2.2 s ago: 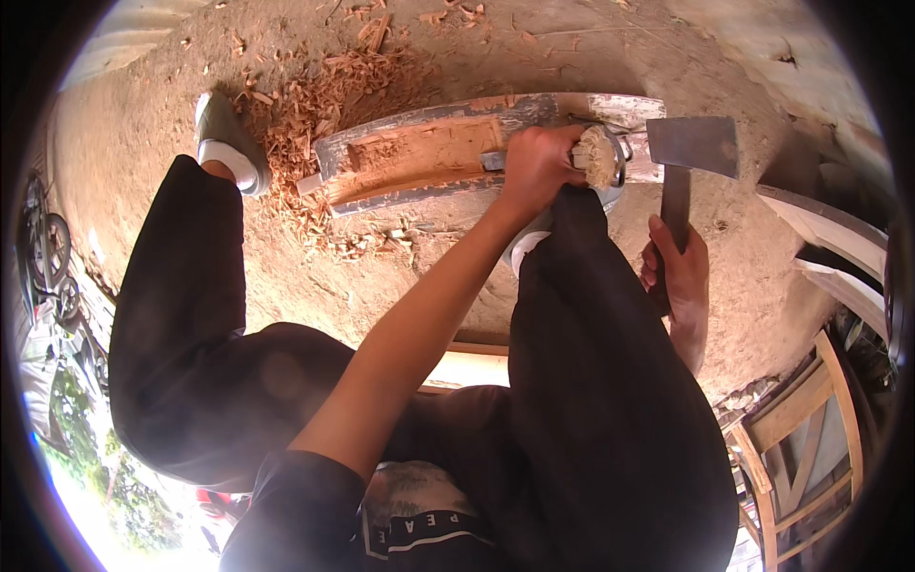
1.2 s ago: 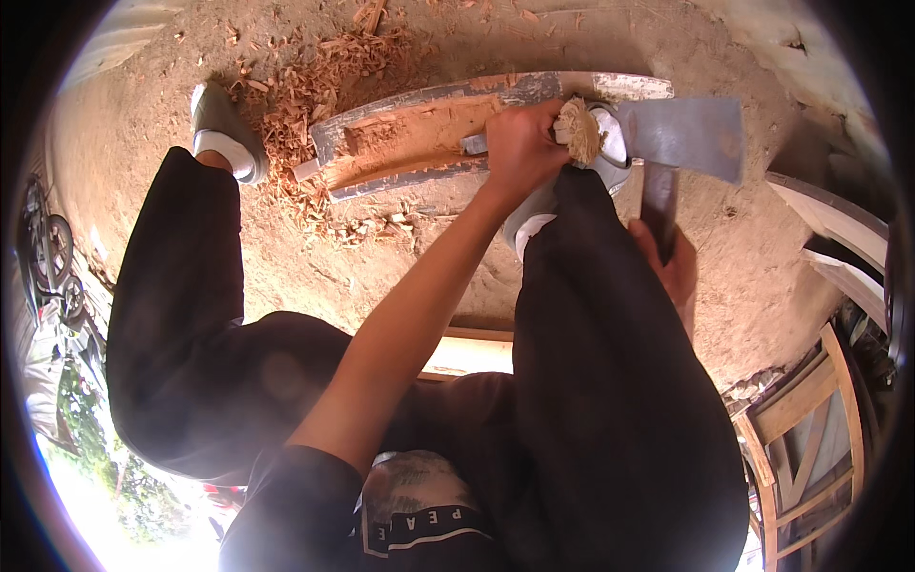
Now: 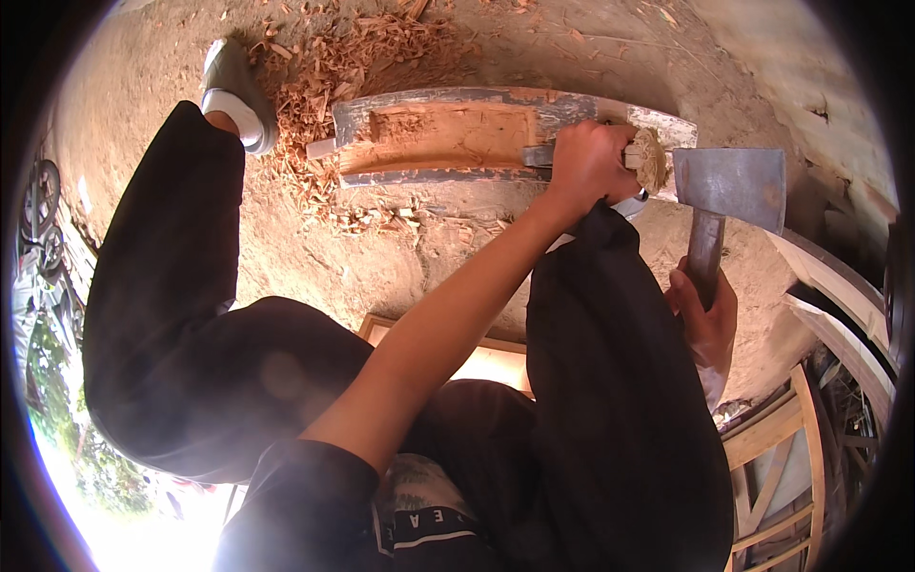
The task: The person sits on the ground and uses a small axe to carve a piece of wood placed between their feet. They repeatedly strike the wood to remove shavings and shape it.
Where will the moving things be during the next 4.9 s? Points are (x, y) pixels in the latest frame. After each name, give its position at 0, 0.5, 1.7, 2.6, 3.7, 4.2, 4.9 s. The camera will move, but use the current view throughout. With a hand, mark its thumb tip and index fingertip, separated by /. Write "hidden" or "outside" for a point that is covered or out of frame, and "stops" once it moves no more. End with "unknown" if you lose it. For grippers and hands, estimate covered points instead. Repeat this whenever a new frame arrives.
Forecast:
small axe with wooden handle: (715, 206) (707, 203) (692, 221) (725, 219) (714, 216) (749, 243) (764, 261)
chisel with frayed wooden handle: (603, 157) (587, 168) (547, 178) (578, 163) (606, 171) (605, 194) (564, 164)
left hand: (623, 170)/(619, 157) (626, 184)/(614, 162) (597, 180)/(560, 170) (620, 175)/(591, 154) (634, 193)/(621, 164) (634, 226)/(622, 198) (627, 179)/(577, 160)
right hand: (676, 270)/(676, 268) (667, 269)/(666, 266) (638, 286)/(656, 269) (699, 287)/(728, 275) (662, 267)/(680, 252) (686, 287)/(709, 267) (690, 325)/(714, 271)

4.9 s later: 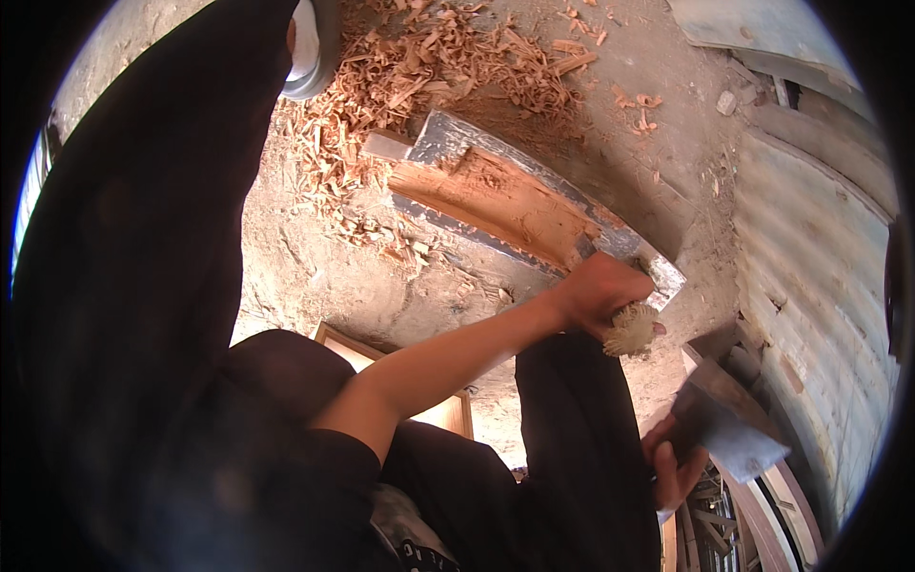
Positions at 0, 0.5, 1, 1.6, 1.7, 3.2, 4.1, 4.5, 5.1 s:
small axe with wooden handle: (713, 423) (706, 435) (663, 381) (662, 390) (661, 386) (660, 370) (663, 542) (648, 451) (655, 405)
chisel with frayed wooden handle: (612, 297) (616, 296) (621, 292) (556, 233) (541, 223) (530, 249) (586, 321) (599, 307) (602, 300)
left hand: (653, 336)/(625, 302) (658, 329)/(630, 299) (657, 323)/(636, 299) (602, 226)/(582, 233) (589, 212)/(571, 224) (555, 222)/(536, 246) (623, 337)/(605, 320) (641, 321)/(614, 306) (640, 316)/(616, 296)
right hand: (659, 446)/(679, 414) (638, 414)/(662, 391) (632, 388)/(643, 390) (619, 403)/(631, 395) (618, 402)/(631, 394) (623, 386)/(628, 379) (618, 539)/(607, 528) (588, 443)/(582, 448) (592, 405)/(588, 414)

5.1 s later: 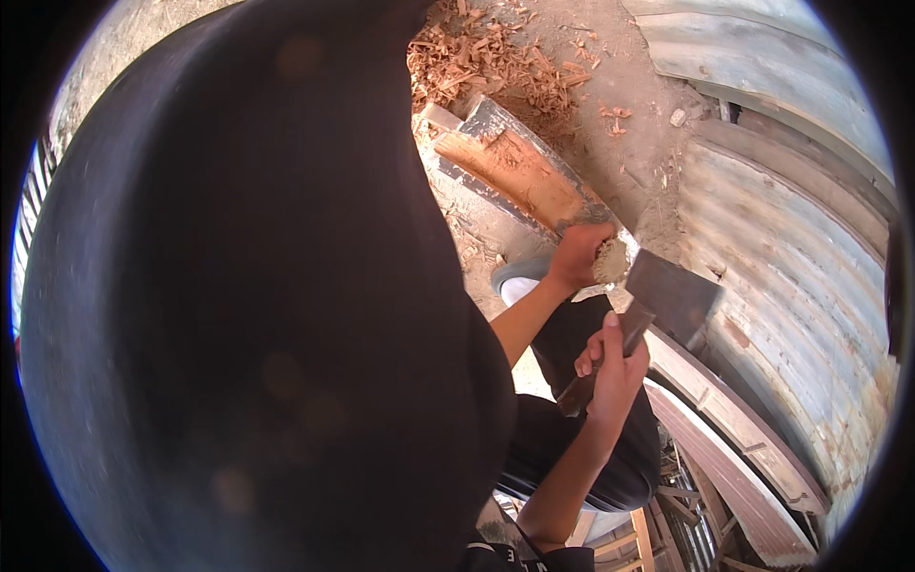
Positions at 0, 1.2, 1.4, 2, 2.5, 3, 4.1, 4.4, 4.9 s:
small axe with wooden handle: (653, 306) (634, 309) (635, 316) (789, 440) (675, 347) (635, 328) (631, 318) (664, 350) (630, 317)
left hand: (622, 261)/(603, 248) (618, 270)/(608, 255) (617, 275)/(610, 261) (613, 268)/(611, 256) (612, 273)/(613, 266) stops
right hand: (609, 313)/(604, 325) (600, 316)/(593, 331) (604, 318)/(598, 332) (760, 440)/(748, 433) (636, 340)/(645, 328) (608, 327)/(618, 320) (611, 320)/(619, 309) (642, 334)/(641, 323) (614, 321)/(619, 312)

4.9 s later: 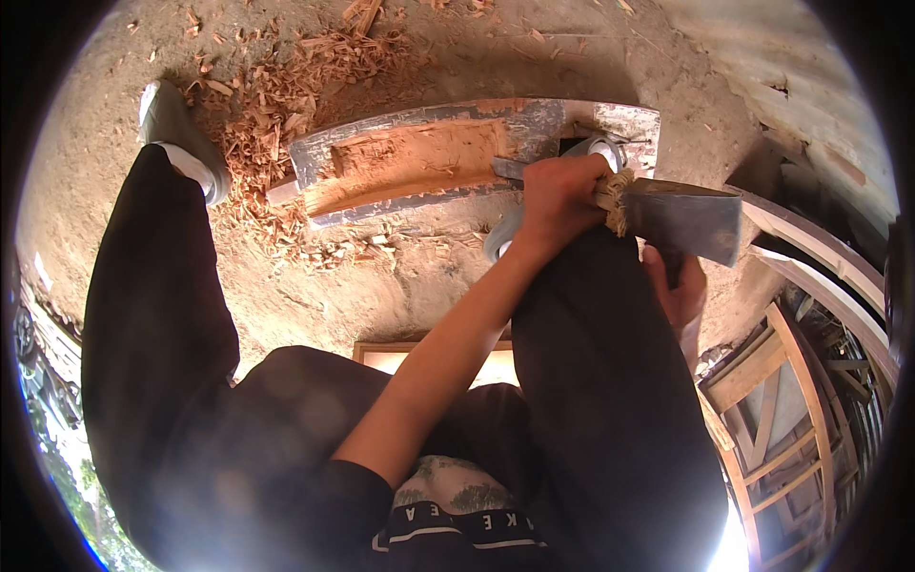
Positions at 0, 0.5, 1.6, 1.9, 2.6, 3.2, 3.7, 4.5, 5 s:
small axe with wooden handle: (678, 232) (682, 228) (705, 232) (708, 243) (682, 215) (673, 219) (714, 248) (713, 239) (693, 231)
left hand: (612, 187)/(600, 181) (619, 184)/(609, 167) (601, 178)/(598, 170) (613, 189)/(604, 183) (607, 179)/(599, 163) (610, 182)/(598, 170) (617, 187)/(605, 177) (608, 187)/(599, 178) (606, 189)/(598, 182)
right hand: (652, 251)/(662, 228) (653, 243)/(660, 222) (668, 239)/(664, 229) (682, 252)/(675, 231) (654, 239)/(663, 223) (651, 245)/(659, 224) (660, 253)/(670, 239) stops

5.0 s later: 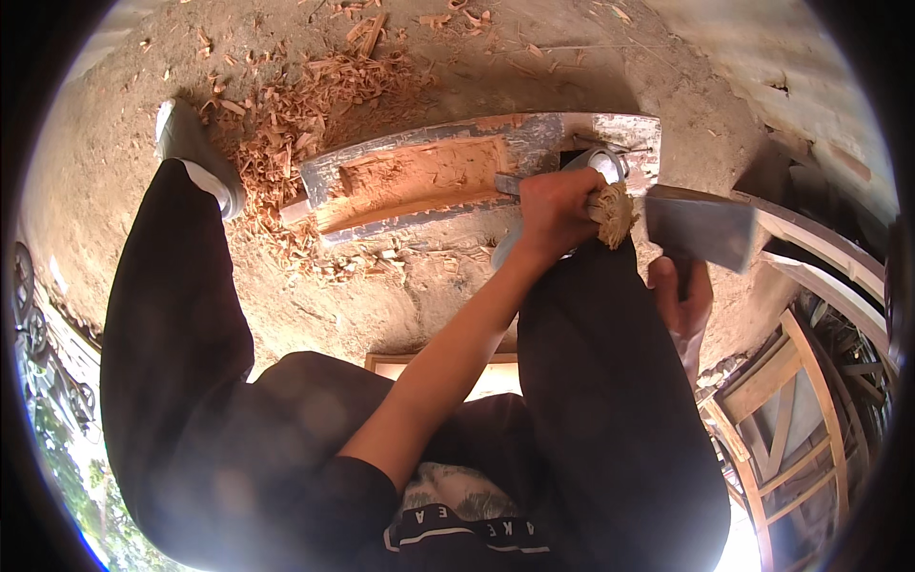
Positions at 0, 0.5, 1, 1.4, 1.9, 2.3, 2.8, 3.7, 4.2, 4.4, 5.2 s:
small axe with wooden handle: (692, 237) (676, 239) (718, 268) (679, 240) (724, 240) (701, 245) (730, 242) (727, 240) (711, 233) (677, 216) (693, 229)
right hand: (661, 257)/(664, 241) (655, 256)/(661, 236) (661, 268)/(666, 256) (661, 255)/(671, 236) (684, 253)/(682, 228) (662, 257)/(670, 241) (671, 253)/(673, 236) (674, 248)/(678, 230) (672, 247)/(672, 232) (662, 243)/(665, 222) (665, 242)/(670, 223)

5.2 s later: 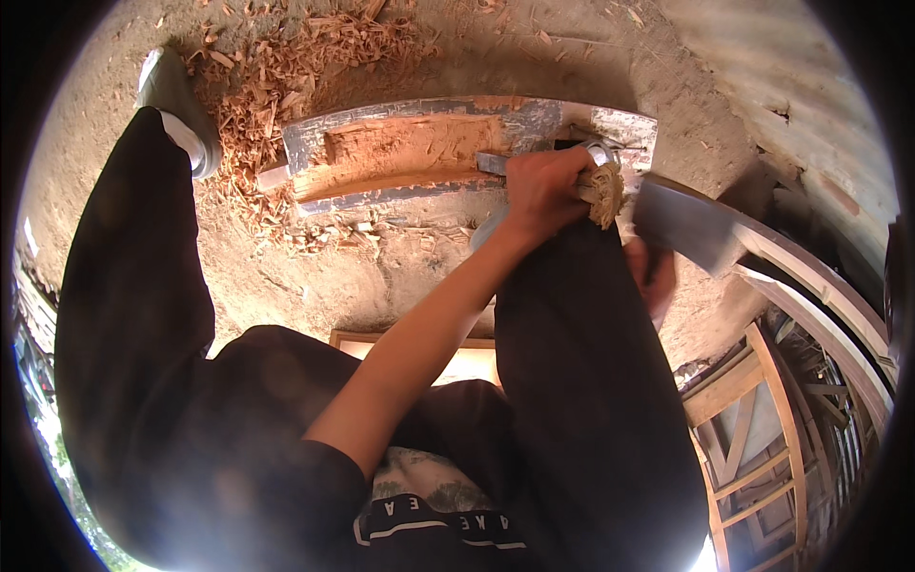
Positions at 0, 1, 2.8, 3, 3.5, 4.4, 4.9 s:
small axe with wooden handle: (678, 232) (667, 217) (663, 210) (733, 230) (729, 245) (748, 229) (730, 222)
left hand: (594, 184)/(591, 170) (583, 183)/(586, 167) (585, 180)/(582, 171) (583, 180)/(590, 161) (589, 175)/(583, 168) (579, 166)/(581, 160) (580, 163)/(577, 156)
right hand: (649, 241)/(655, 224) (653, 233)/(646, 218) (663, 228)/(660, 214) (698, 233)/(688, 222) (670, 232)/(668, 217) (710, 235)/(700, 221) (680, 225)/(671, 214)

